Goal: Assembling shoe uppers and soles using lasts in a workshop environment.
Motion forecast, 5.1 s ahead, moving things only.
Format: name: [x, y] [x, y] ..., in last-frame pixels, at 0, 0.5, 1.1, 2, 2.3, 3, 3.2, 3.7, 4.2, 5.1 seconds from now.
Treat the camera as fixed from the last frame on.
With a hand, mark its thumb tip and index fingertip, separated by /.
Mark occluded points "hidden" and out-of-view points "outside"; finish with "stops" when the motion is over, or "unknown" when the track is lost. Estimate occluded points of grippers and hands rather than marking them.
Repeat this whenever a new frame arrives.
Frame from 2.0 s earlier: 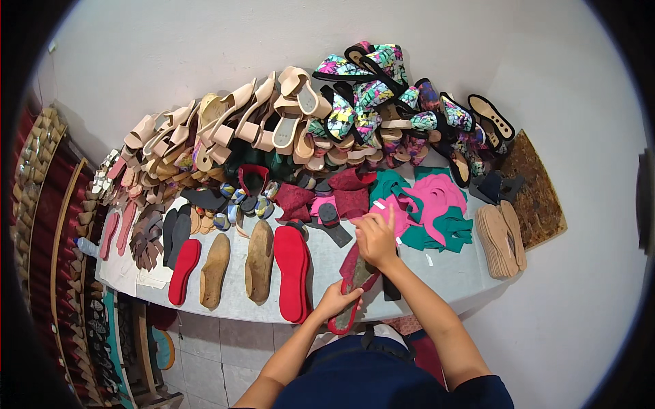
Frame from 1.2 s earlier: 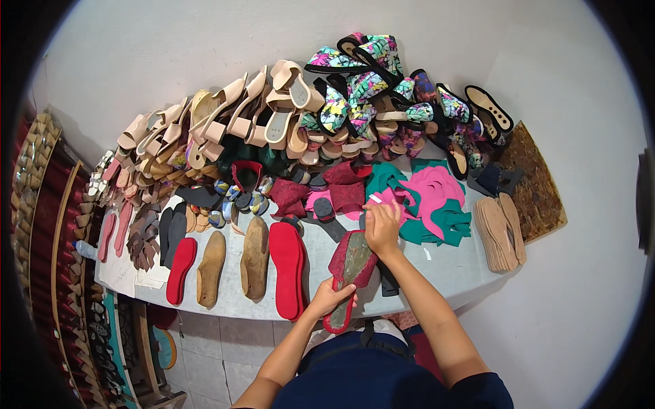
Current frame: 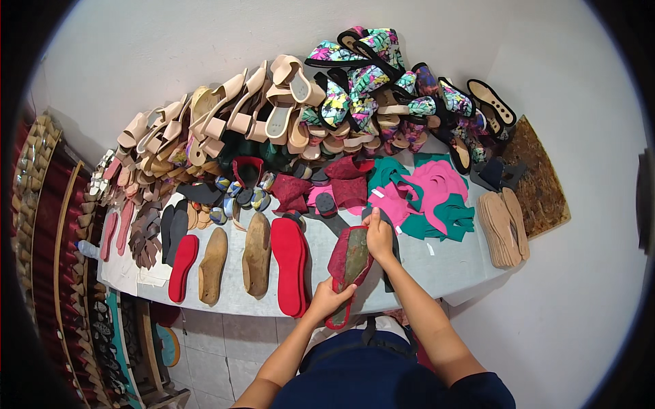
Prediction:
red slide sandal with maroon strap: [347, 274] [351, 274] [344, 265] [333, 251] [333, 253] [297, 248] [262, 250] [188, 264] [168, 259] [161, 260]
black outsole: [178, 231] [178, 231] [178, 231] [178, 231] [178, 231] [178, 231] [178, 231] [178, 231] [178, 231] [155, 222]
dark gray outsole: [391, 256] [391, 256] [391, 256] [383, 243] stops
left hand: [353, 285]/[350, 283] [358, 280]/[357, 278] [358, 271]/[353, 267] [326, 248]/[337, 252] [312, 249]/[341, 255] [272, 248]/[307, 249] [240, 253]/[271, 253] [180, 264]/[203, 275] [154, 261]/[175, 265] [147, 262]/[169, 265]
right hand: [377, 209]/[365, 227] [390, 213]/[369, 225] [367, 209]/[367, 210] [375, 252]/[391, 226] [378, 249]/[396, 226] [344, 227]/[358, 210] [281, 216]/[286, 201] [196, 222]/[199, 210] [186, 214]/[190, 210] [167, 190]/[167, 187]

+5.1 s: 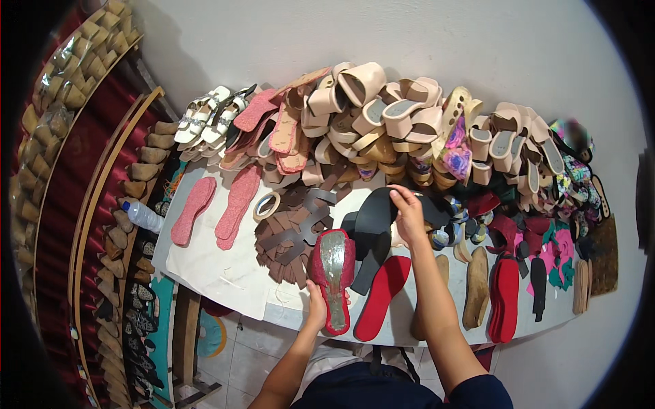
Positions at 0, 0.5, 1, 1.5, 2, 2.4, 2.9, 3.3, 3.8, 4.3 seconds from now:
red slide sandal with maroon strap: [334, 279] [350, 271] [361, 273] [367, 273] [373, 277] [375, 287] [376, 297] [378, 297] [385, 294] [395, 294]
black outsole: [374, 235] [386, 270] [384, 275] [384, 274] [387, 280] [389, 289] [386, 293] [384, 293] [397, 301] [408, 301]
left hand: [306, 279]/[341, 286] [330, 272]/[358, 280] [343, 275]/[368, 277] [362, 280]/[380, 287] [387, 297]/[379, 283] [387, 306]/[380, 291] [383, 307]/[383, 301] [384, 306]/[382, 304] [389, 315]/[385, 301] [377, 330]/[389, 313]
right hand: [392, 193]/[388, 187] [407, 226]/[406, 219] [406, 231]/[406, 225] [409, 229]/[410, 225] [408, 229]/[408, 227] [401, 222]/[400, 242] [405, 222]/[402, 245] [416, 236]/[401, 245] [422, 239]/[414, 254] [437, 242]/[437, 237]

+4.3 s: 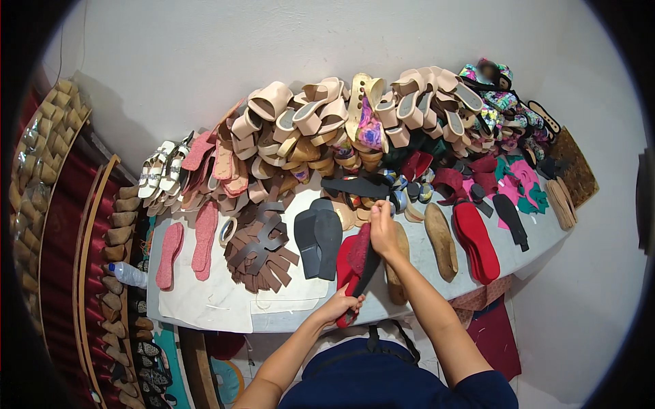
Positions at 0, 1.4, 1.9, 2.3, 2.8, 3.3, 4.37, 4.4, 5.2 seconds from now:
red slide sandal with maroon strap: [357, 268] [405, 251] [403, 247] [399, 256] [397, 271] [416, 271] [418, 255] [419, 256] [423, 251]
multicolored block heel: [425, 192] [425, 192] [419, 195] [427, 214] [415, 294] [430, 303] hidden hidden [418, 293]
left hand: [355, 307]/[362, 289] [408, 262]/[405, 253] [409, 260]/[404, 251] [408, 270]/[402, 259] [402, 286]/[399, 273] [418, 285]/[416, 272] [423, 286]/[412, 276] [423, 286]/[412, 276] [395, 285]/[377, 270]
right hand: [374, 208]/[376, 205] [420, 197]/[417, 194] [419, 206]/[421, 185] [431, 213]/[434, 209] [420, 281]/[410, 290] [433, 292]/[424, 283] [428, 277]/[424, 269] [428, 277]/[424, 270] [436, 276]/[430, 267]

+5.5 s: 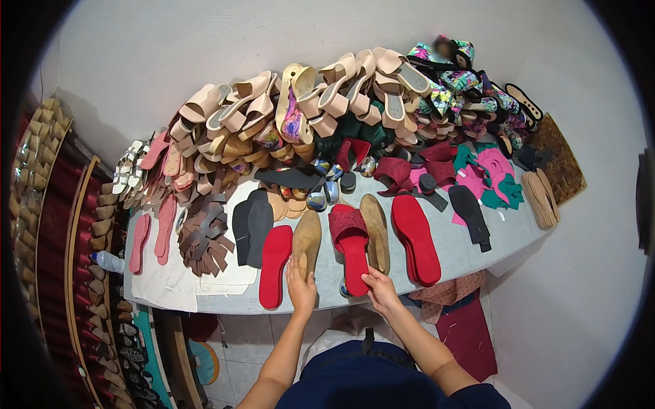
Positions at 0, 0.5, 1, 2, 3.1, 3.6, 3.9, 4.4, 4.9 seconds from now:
red slide sandal with maroon strap: [351, 248] [352, 253] [348, 259] [344, 258] [345, 256] [330, 240] [261, 259] [166, 354] [132, 385]
left hand: [311, 275]/[295, 258] [352, 297]/[340, 268] [350, 301]/[339, 277] [346, 291]/[335, 279] [349, 288]/[348, 289] [341, 285]/[337, 272] [291, 301]/[281, 287] [199, 373]/[197, 366] [155, 394]/[156, 389]
right hand: [363, 275]/[361, 266] [363, 278]/[361, 269] [358, 282]/[357, 274] [354, 269]/[357, 264] [350, 286]/[352, 279] [346, 283]/[344, 268] [295, 298]/[289, 281] [201, 369]/[196, 356] [155, 389]/[151, 379]

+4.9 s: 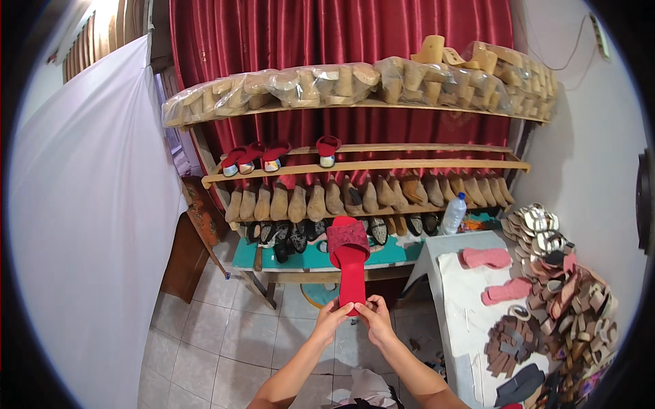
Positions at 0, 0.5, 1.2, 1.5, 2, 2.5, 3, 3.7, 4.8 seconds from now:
red slide sandal with maroon strap: [350, 264] [336, 198] [322, 169] [336, 169] [362, 185] [369, 166] [361, 157] [356, 155] [355, 150]
multicolored block heel: hidden hidden hidden [323, 204] [347, 215] [357, 195] [364, 180] [357, 176] [353, 168]
left hand: [351, 304]/[349, 297] [342, 234]/[338, 230] [323, 207]/[319, 197] [336, 209]/[332, 198] [357, 227]/[349, 214] [367, 195]/[366, 193] [361, 164]/[351, 165] [363, 168]/[346, 165] [339, 166]/[329, 159]
right hand: [358, 305]/[369, 300] [349, 235]/[359, 231] [328, 208]/[341, 203] [341, 207]/[353, 201] [368, 198]/[360, 188] [373, 166]/[373, 158] [363, 152]/[359, 149] [358, 155]/[355, 153] [347, 167]/[356, 158]

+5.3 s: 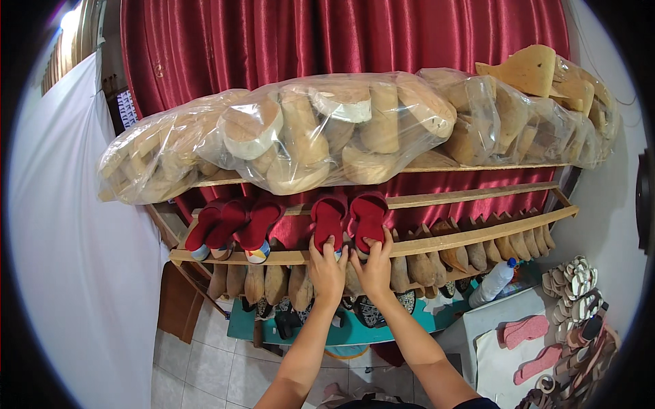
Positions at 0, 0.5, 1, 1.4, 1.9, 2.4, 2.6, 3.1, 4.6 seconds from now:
red slide sandal with maroon strap: [368, 223] [338, 224] [334, 224] [337, 224] [360, 222] [375, 222] stops
multicolored block heel: [362, 254] [334, 258] [330, 258] [334, 257] [356, 255] [370, 255] [371, 253] stops
red sandal with multicolored heel: [327, 224] [300, 228] [296, 228] [300, 227] [322, 226] [337, 224] stops
left hand: [346, 248]/[331, 239] [319, 252]/[302, 244] [316, 253]/[299, 243] [321, 254]/[304, 246] [343, 252]/[326, 245] [356, 250]/[341, 242] [356, 250]/[341, 242] [355, 252]/[338, 240] [364, 294]/[345, 276]
right hand: [354, 251]/[368, 240] [327, 254]/[340, 243] [322, 254]/[336, 243] [326, 253]/[340, 241] [349, 251]/[363, 240] [362, 251]/[377, 238] [362, 250]/[378, 237] [364, 252]/[379, 235] [380, 285]/[390, 258]

